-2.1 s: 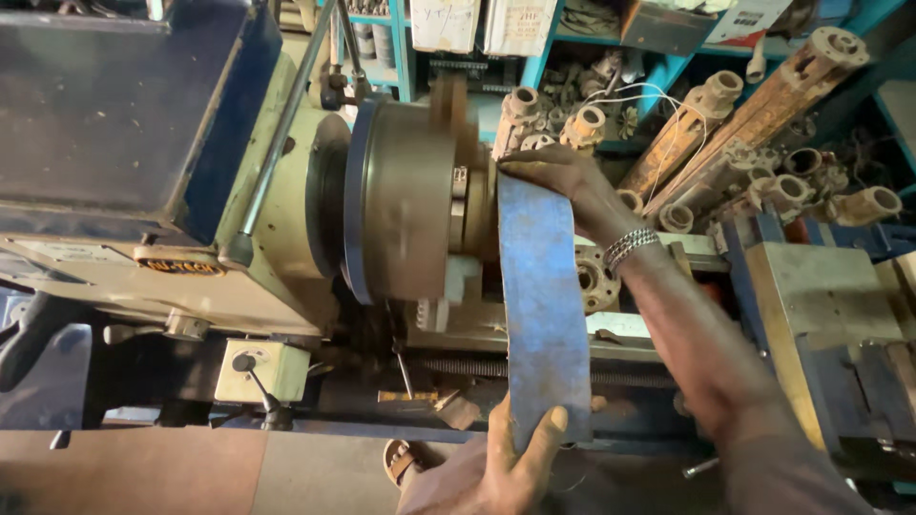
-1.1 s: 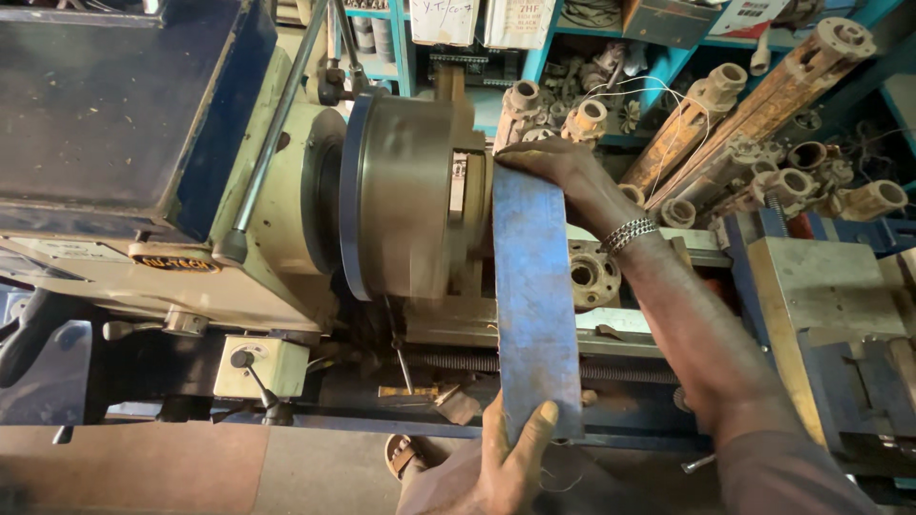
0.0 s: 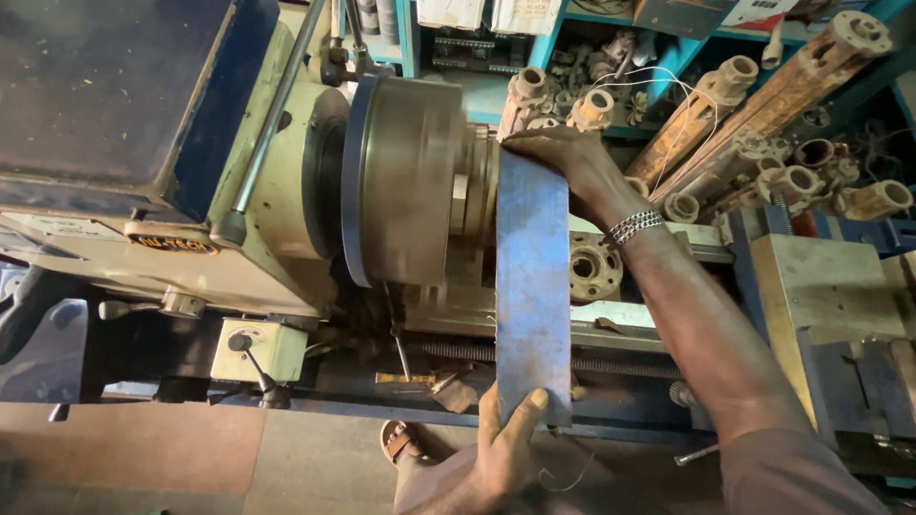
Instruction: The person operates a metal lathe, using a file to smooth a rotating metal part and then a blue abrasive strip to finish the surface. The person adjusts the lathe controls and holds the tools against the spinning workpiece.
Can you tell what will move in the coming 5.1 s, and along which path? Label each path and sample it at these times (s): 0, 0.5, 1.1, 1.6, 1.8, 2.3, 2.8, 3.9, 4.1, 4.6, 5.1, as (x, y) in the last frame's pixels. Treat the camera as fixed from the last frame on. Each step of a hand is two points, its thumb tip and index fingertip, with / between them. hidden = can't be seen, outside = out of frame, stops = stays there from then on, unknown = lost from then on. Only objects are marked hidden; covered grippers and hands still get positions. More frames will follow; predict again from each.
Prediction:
blue abrasive strip: (534, 283) (528, 280) (527, 274) (525, 275) (525, 281) (523, 285) (521, 285) (521, 272) (582, 278) (668, 309) (634, 296)
left hand: (543, 394)/(553, 372) (532, 391)/(545, 381) (528, 387)/(540, 382) (527, 385)/(540, 380) (524, 387)/(535, 380) (520, 386)/(526, 362) (523, 365)/(525, 342) (543, 360)/(539, 337) (565, 365)/(554, 344) (627, 372)/(628, 361) (651, 385)/(642, 388)
right hand: (534, 160)/(508, 137) (534, 152)/(510, 141) (534, 153)/(511, 139) (531, 153)/(508, 142) (535, 152)/(507, 138) (538, 155)/(510, 141) (537, 157)/(509, 143) (541, 157)/(512, 134) (620, 165)/(596, 143) (710, 249)/(723, 216) (696, 313)/(713, 286)

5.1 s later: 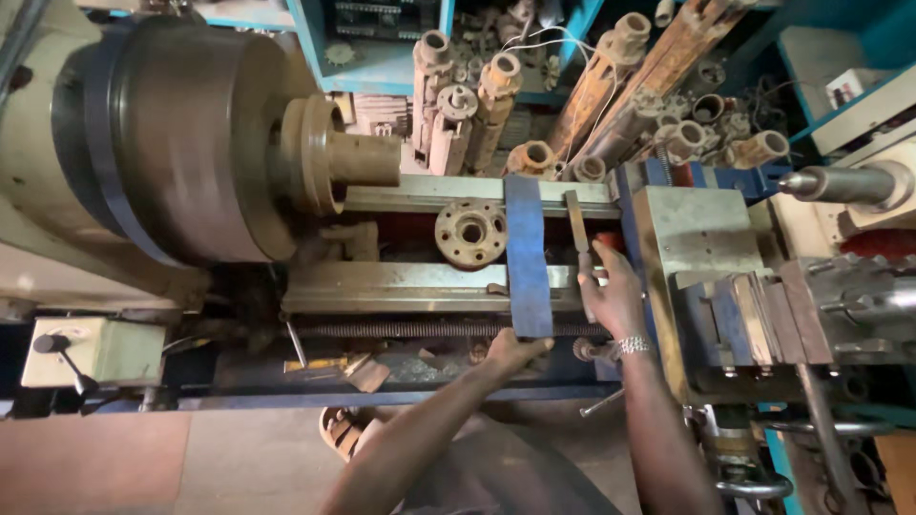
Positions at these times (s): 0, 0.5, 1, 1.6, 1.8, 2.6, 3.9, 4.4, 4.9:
T-handle steel chuck key: (291, 329) (291, 329) (291, 329) (290, 322) (305, 326) (303, 337) (74, 79) (150, 141) (151, 154)
left hand: (548, 343)/(544, 346) (189, 384)/(146, 390) (146, 329)/(47, 312) (291, 333)/(283, 315) (303, 324)/(287, 311) (303, 328)/(292, 318) (58, 117)/(22, 64) (121, 143)/(132, 116) (200, 162)/(140, 128)
right hand: (581, 269)/(596, 242) (544, 290)/(549, 263) (455, 343)/(457, 313) (394, 345)/(411, 278) (393, 349)/(411, 281) (393, 352)/(416, 286) (396, 344)/(402, 283) (397, 346)/(402, 285) (353, 278)/(385, 193)

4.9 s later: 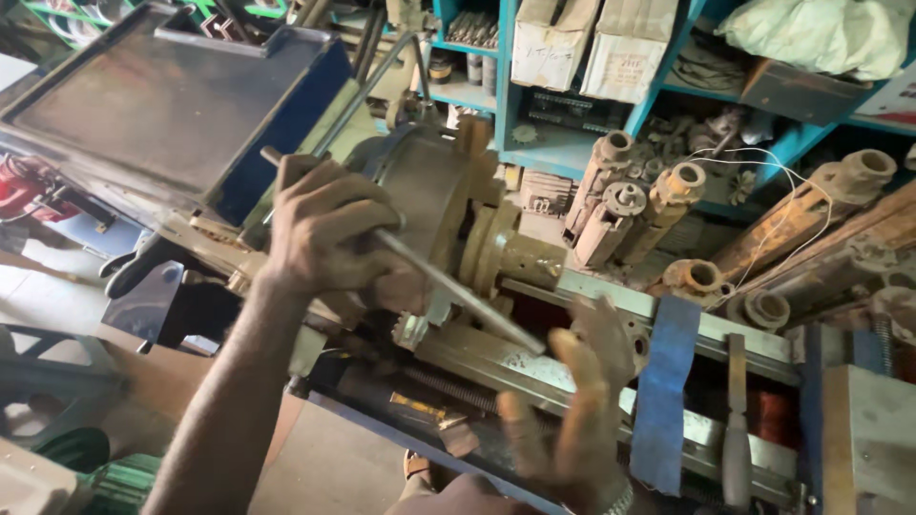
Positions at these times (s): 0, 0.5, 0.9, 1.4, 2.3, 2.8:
T-handle steel chuck key: (381, 237) (400, 224) (400, 194) (415, 174) (461, 117) (448, 96)
left hand: (412, 255)/(383, 222) (412, 236)/(370, 183) (419, 197)/(390, 142) (420, 190)/(371, 153) unknown
right hand: (497, 393)/(554, 334) (455, 268)/(490, 253) (477, 245)/(518, 217) (481, 228)/(534, 222) (567, 140)/(577, 145) (547, 118)/(572, 114)

